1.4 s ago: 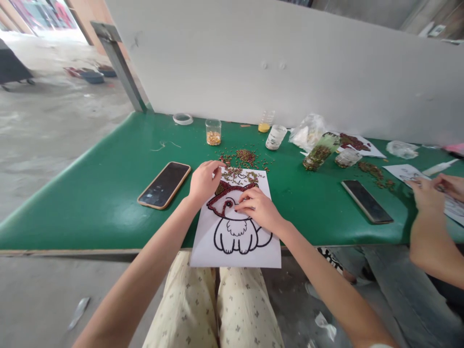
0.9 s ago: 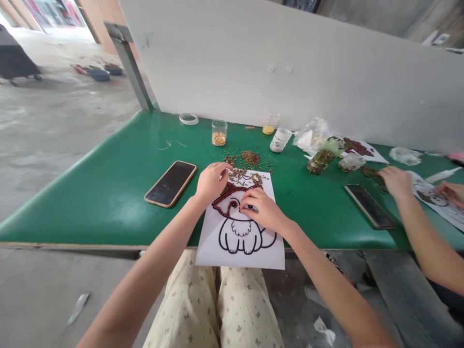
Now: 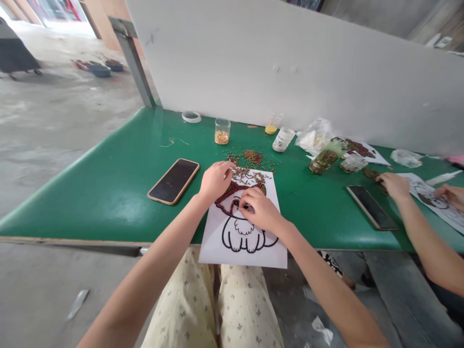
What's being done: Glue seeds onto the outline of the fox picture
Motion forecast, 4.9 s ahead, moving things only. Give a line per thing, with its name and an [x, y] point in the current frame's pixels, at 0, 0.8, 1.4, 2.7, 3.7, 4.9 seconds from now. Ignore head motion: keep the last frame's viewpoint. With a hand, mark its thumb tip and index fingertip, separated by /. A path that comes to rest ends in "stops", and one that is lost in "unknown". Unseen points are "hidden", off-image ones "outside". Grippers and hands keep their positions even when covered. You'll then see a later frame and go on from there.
left hand: [230, 169]/[237, 169] [230, 170]/[237, 169] [230, 170]/[237, 169] [231, 191]/[240, 180] [235, 201]/[242, 176] [237, 198]/[241, 174]
right hand: [241, 208]/[242, 211] [242, 205]/[242, 205] [239, 205]/[239, 207] [254, 172]/[255, 171] [256, 168]/[257, 181] [259, 166]/[260, 179]

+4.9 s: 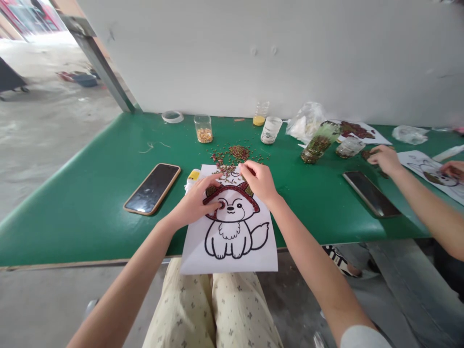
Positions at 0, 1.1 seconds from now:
left hand: [220, 201]/[222, 174] [187, 154]/[187, 158]
right hand: [240, 164]/[244, 178] [270, 158]/[264, 157]

